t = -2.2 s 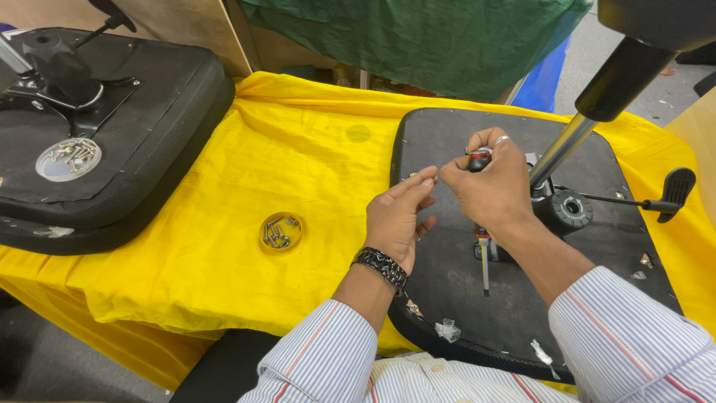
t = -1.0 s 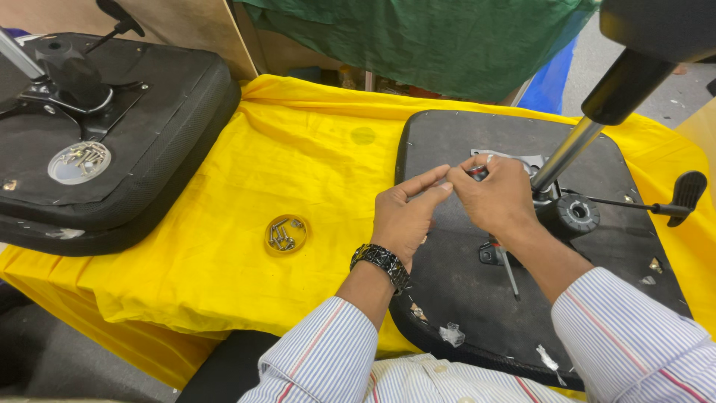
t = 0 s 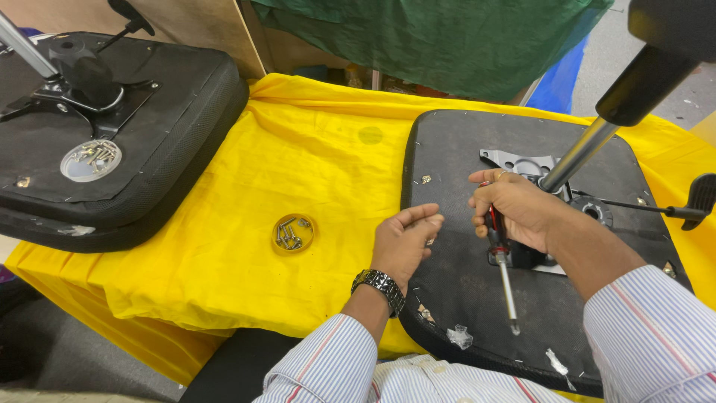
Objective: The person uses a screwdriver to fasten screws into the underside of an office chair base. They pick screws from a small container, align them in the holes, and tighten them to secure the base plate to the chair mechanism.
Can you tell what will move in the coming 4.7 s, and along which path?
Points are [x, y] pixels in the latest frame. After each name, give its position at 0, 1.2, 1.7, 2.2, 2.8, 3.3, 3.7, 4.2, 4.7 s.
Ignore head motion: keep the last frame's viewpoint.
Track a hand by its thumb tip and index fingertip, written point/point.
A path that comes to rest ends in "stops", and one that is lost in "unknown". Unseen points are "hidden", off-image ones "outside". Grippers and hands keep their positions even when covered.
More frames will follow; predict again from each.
red and black screwdriver: [500, 251] [482, 197] [454, 200] [444, 193] [445, 193] [447, 191] [475, 179] [488, 225] [465, 274]
left hand: [436, 222]/[441, 213] [429, 250]/[418, 239] [429, 246]/[419, 239] [427, 249]/[419, 240] [426, 247]/[420, 239] [429, 245]/[423, 238] [429, 248]/[420, 231] [440, 240]/[432, 231] [461, 254]/[433, 217]
right hand: [476, 209]/[472, 180] [473, 191]/[530, 149] [437, 200]/[481, 153] [442, 184]/[460, 142] [449, 178]/[463, 144] [453, 180]/[463, 142] [491, 158]/[505, 121] [509, 194]/[515, 172] [483, 236]/[482, 224]

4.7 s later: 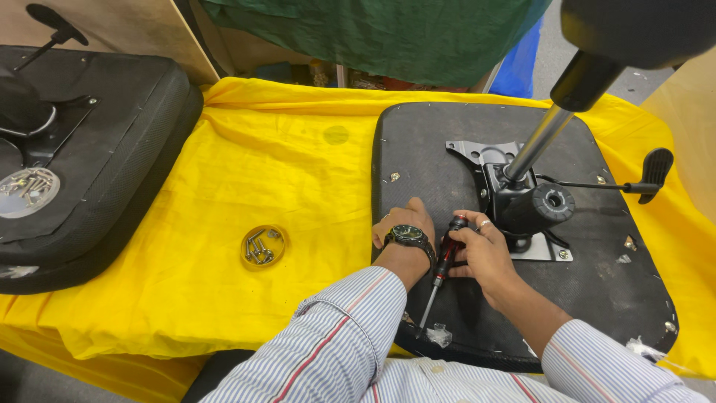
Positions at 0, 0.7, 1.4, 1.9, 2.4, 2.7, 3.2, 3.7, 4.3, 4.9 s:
red and black screwdriver: [442, 270] [442, 272] [443, 271] [440, 273] [439, 273] [439, 273] [437, 271] [443, 257] [432, 252] [452, 289]
left hand: [436, 250]/[406, 214] [425, 249]/[402, 214] [411, 232]/[403, 224] [304, 227]/[296, 227] [287, 244]/[279, 235] [353, 242]/[349, 236] [401, 260]/[402, 249] [437, 251]/[430, 265] [443, 256]/[426, 265] [463, 298]/[443, 284]
right hand: [456, 231]/[454, 217] [455, 234]/[454, 219] [453, 235]/[453, 218] [450, 234]/[450, 218] [449, 235]/[450, 220] [449, 235]/[450, 220] [441, 236]/[455, 220] [452, 235]/[469, 230] [470, 258]/[467, 254] [492, 291]/[484, 287]

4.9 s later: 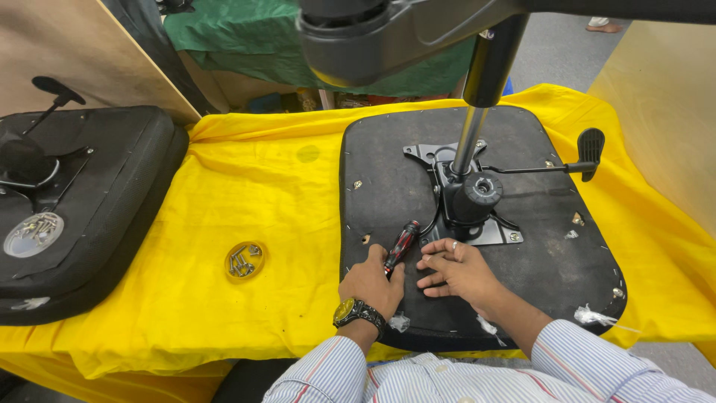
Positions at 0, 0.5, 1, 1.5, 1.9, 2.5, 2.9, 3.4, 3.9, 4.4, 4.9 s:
red and black screwdriver: [392, 261] [402, 267] [382, 263] [379, 251] [381, 249] [383, 250] stops
left hand: [400, 266]/[384, 258] [412, 273]/[393, 267] [395, 267]/[377, 267] [390, 253]/[375, 258] [392, 254]/[375, 256] [393, 253]/[374, 254] stops
right hand: [426, 255]/[424, 254] [478, 280]/[474, 278] [495, 283]/[492, 267] [486, 320]/[481, 300] [490, 313]/[494, 309] [489, 314]/[502, 308] [489, 310]/[507, 310] [490, 308]/[515, 313] [489, 308]/[513, 311] [486, 308]/[516, 318] [490, 308]/[519, 318]

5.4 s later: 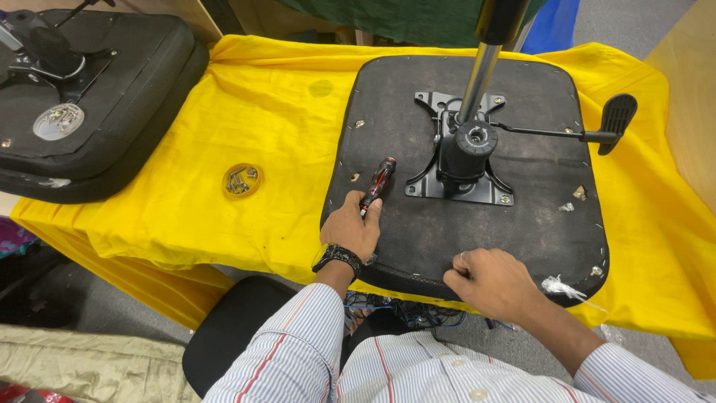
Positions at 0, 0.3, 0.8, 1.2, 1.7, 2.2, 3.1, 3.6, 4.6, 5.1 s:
red and black screwdriver: [370, 197] [398, 200] [504, 225] [525, 211] [582, 169] [576, 157] [512, 170] [411, 193] [370, 141] [379, 137]
left hand: [377, 202]/[363, 201] [409, 202]/[396, 202] [467, 250]/[461, 243] [443, 201]/[440, 199] [444, 178]/[434, 152] [445, 143]/[441, 132] [462, 152]/[462, 170] [394, 187]/[397, 196] [345, 128]/[341, 140] [355, 124]/[347, 137]
right hand: [454, 275]/[473, 290] [455, 231]/[458, 244] [520, 201]/[518, 209] [547, 198]/[558, 198] [620, 173]/[613, 175] [608, 154]/[613, 163] [503, 199]/[498, 168] [418, 185]/[407, 183] [406, 130]/[417, 129] [399, 161]/[415, 111]

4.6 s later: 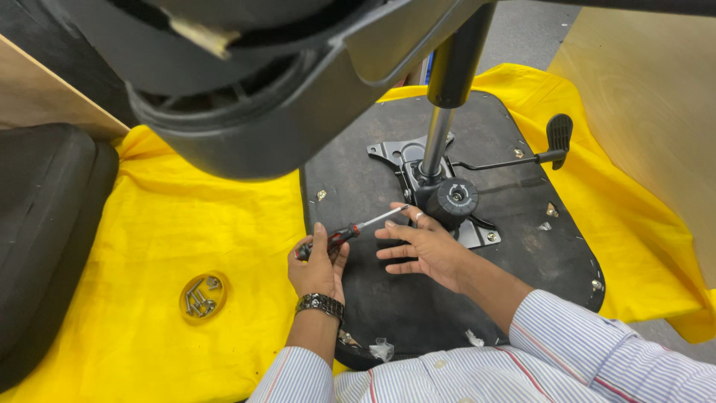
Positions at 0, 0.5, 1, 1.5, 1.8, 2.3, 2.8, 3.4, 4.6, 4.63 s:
red and black screwdriver: [347, 232] [354, 223] [350, 225] [347, 224] [346, 219] [347, 209] [349, 203] [349, 202] [351, 208] [350, 208]
left hand: [318, 225]/[313, 235] [326, 216]/[318, 227] [326, 214]/[320, 227] [324, 215]/[317, 225] [320, 209]/[317, 217] [298, 204]/[316, 200] [297, 197]/[308, 198] [305, 188]/[312, 196] [307, 197]/[309, 206] [306, 197]/[309, 204]
right hand: [390, 224]/[394, 211] [386, 254]/[392, 198] [379, 251]/[384, 203] [378, 254]/[388, 201] [380, 255]/[389, 200] [376, 251]/[390, 197] stops

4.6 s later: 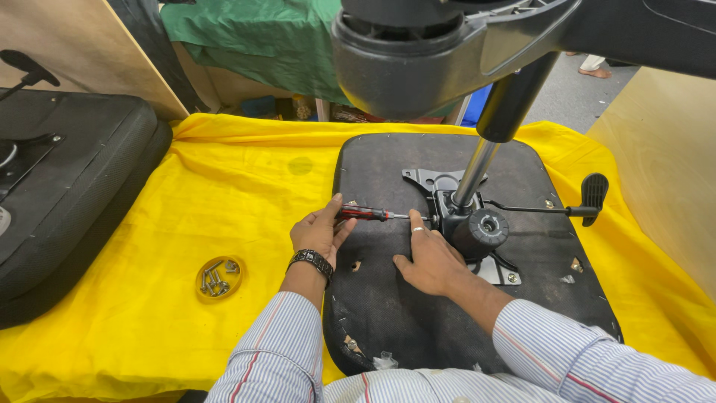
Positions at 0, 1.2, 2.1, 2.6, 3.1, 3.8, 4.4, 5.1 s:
left hand: [339, 197]/[339, 206] [344, 197]/[338, 197] [348, 201]/[336, 192] [349, 202]/[335, 192] [352, 200]/[342, 196] [357, 198]/[340, 191] [339, 183]/[343, 195] [343, 186]/[339, 199]
right hand: [399, 260]/[422, 209] [400, 264]/[425, 210] [400, 265]/[424, 209] [400, 264]/[419, 208] [405, 263]/[421, 208] [411, 223]/[408, 208] stops

